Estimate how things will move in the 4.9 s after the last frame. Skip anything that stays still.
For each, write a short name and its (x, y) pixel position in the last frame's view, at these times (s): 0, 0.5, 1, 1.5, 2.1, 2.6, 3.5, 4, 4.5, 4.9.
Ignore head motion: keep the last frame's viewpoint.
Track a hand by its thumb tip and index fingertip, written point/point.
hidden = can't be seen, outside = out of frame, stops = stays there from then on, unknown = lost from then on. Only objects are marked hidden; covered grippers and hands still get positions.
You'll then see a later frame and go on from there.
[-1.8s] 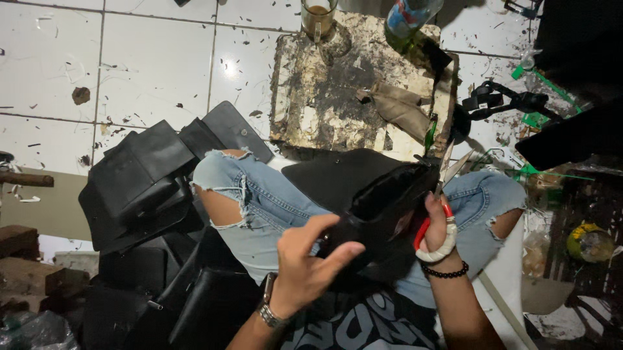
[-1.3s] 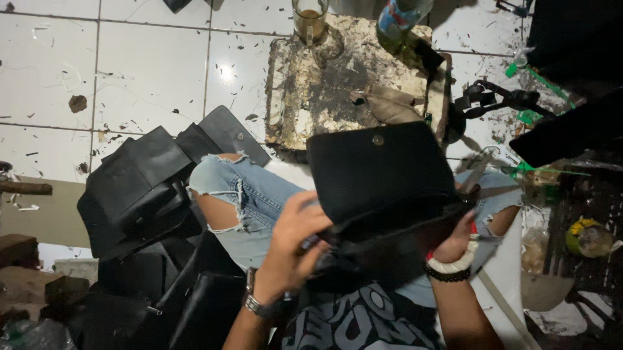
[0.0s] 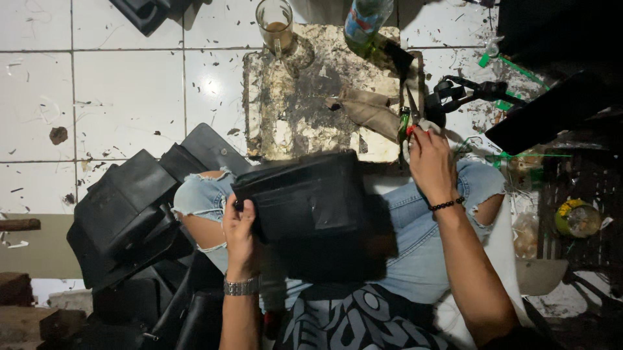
black leather wallet: (300, 202) (318, 229) (325, 228) (322, 206) (339, 224) (318, 206) (283, 177) (312, 153) (310, 140) (310, 139)
small rubber eraser piece: (333, 103) (333, 103) (333, 103) (333, 103) (333, 103) (333, 103) (350, 117) (360, 125) (364, 130) (350, 128)
left hand: (248, 199)/(245, 187) (252, 215)/(254, 202) (259, 224)/(261, 211) (263, 236)/(258, 229) (282, 206)/(287, 204) (261, 200)/(253, 189) (240, 174)/(232, 167) (273, 142)/(262, 132) (327, 167)/(327, 145) (328, 169)/(326, 144)
right hand: (415, 140)/(415, 127) (412, 209)/(391, 178) (399, 200)/(405, 187) (401, 226)/(416, 220) (400, 183)/(405, 171) (395, 185)/(398, 153) (328, 102)/(321, 93) (365, 128)/(365, 117) (364, 134)/(366, 121) (349, 131)/(346, 121)

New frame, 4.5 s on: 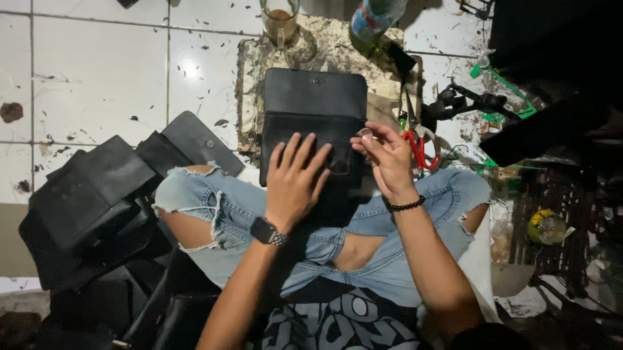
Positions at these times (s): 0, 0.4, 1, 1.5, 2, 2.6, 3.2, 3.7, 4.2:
small rubber eraser piece: (365, 133) (350, 131) (338, 129) (337, 132) (322, 136) (329, 128) (341, 132) (292, 129) (291, 132)
left hand: (329, 170)/(331, 147) (329, 172)/(329, 146) (329, 172)/(297, 143) (315, 166)/(280, 134) (315, 167)/(281, 134) (314, 167)/(280, 134) (312, 165)/(270, 129) (311, 165)/(254, 128) (311, 166)/(253, 128)
right hand: (366, 138)/(368, 124) (352, 133)/(350, 123) (346, 133)/(338, 130) (346, 136)/(349, 130) (328, 138)/(335, 140) (337, 126)/(336, 123) (343, 130)/(345, 129) (296, 127)/(296, 126) (302, 131)/(303, 128)

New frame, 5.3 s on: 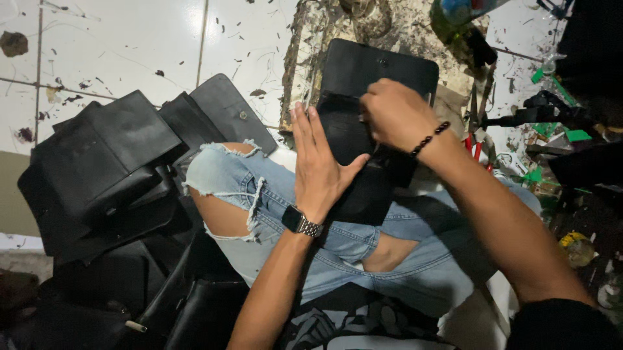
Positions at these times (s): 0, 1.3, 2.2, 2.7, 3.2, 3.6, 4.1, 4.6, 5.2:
small rubber eraser piece: hidden hidden (395, 120) (372, 117) (365, 116) (354, 113) (356, 115) (337, 111) (347, 113)
right hand: (376, 129)/(370, 111) (332, 111)/(335, 109) (399, 126)/(397, 117) (371, 119)/(370, 116) (370, 119)/(366, 115) (358, 118)/(357, 117) (361, 119)/(358, 116) (342, 115)/(341, 116) (351, 121)/(349, 118)

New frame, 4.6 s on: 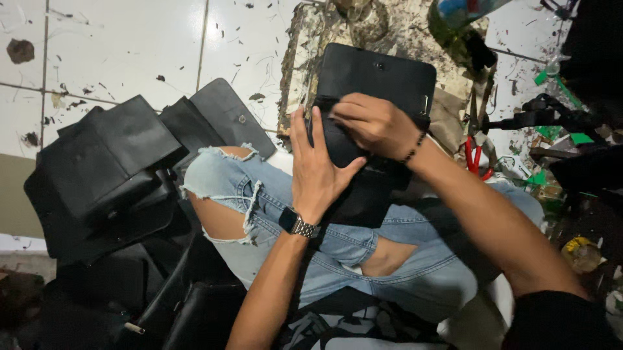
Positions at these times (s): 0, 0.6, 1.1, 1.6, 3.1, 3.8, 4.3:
small rubber eraser piece: (333, 115) (343, 117) (409, 127) (402, 125) hidden (407, 127) (402, 129)
left hand: (363, 163)/(315, 107) (362, 161)/(314, 108) (363, 162)/(316, 107) (364, 160)/(317, 107) (366, 159)/(320, 105) (387, 164)/(394, 137) (385, 163)/(394, 139)
right hand: (338, 119)/(337, 119) (348, 124)/(346, 122) (411, 134)/(409, 131) (403, 135)/(401, 129) (387, 161)/(383, 158) (409, 132)/(409, 129) (409, 136)/(405, 132)

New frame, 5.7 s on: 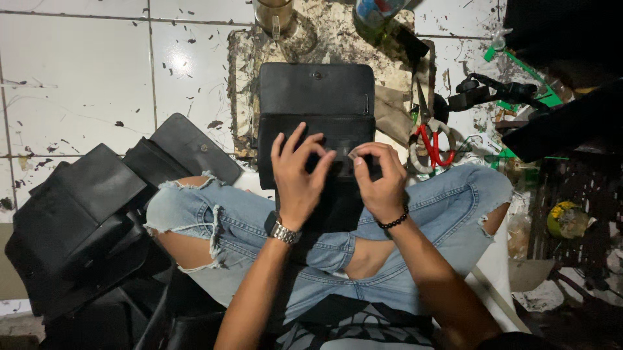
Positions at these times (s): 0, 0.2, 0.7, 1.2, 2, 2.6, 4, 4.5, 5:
small rubber eraser piece: (353, 155) (350, 155) (354, 154) (359, 154) (361, 133) (336, 132) hidden (368, 147) (361, 138)
left hand: (334, 153)/(326, 154) (322, 156)/(325, 162) (310, 162)/(318, 165) (323, 164)/(327, 166) (340, 158)/(340, 139) (336, 162)/(338, 144) (337, 161)/(337, 144) (347, 162)/(353, 139) (349, 164)/(352, 139)
right hand: (358, 155)/(360, 154) (354, 159)/(356, 155) (360, 157)/(362, 150) (372, 150)/(360, 148) (361, 137)/(363, 133) (342, 131)/(339, 127) (332, 134)/(331, 134) (371, 151)/(372, 147) (358, 174)/(358, 174)

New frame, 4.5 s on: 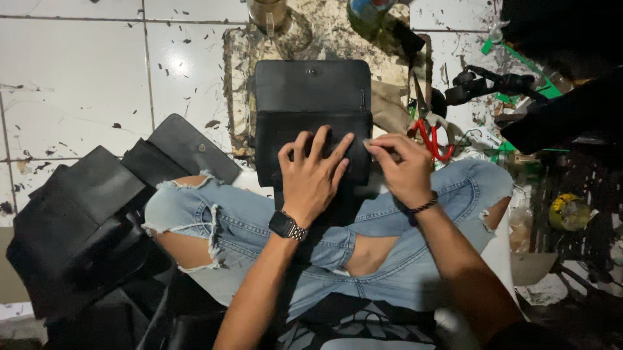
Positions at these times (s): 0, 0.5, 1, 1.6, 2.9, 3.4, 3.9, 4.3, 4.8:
black leather wallet: (312, 136) (314, 136) (310, 137) (312, 143) (285, 111) (287, 111) (292, 134) (333, 117) (336, 112)
beige cloth: (390, 106) (390, 106) (390, 106) (390, 106) (379, 101) (331, 2) (331, 30) stops
small rubber eraser piece: (367, 143) (360, 134) (353, 125) (359, 128) hidden hidden hidden hidden hidden
left hand: (346, 158)/(351, 135) (349, 160)/(351, 135) (328, 171)/(332, 153) (276, 146)/(268, 128) (263, 164)/(244, 169) (263, 167)/(249, 168) (268, 173)/(249, 179) (329, 163)/(316, 173) (301, 176)/(264, 153)
right hand: (370, 146)/(371, 143) (358, 170)/(358, 170) (350, 131)/(356, 128) (361, 132)/(362, 131) (376, 114)/(383, 107) (337, 30)/(338, 22) (366, 112)/(369, 95) (401, 146)/(406, 128) (297, 136)/(322, 127)

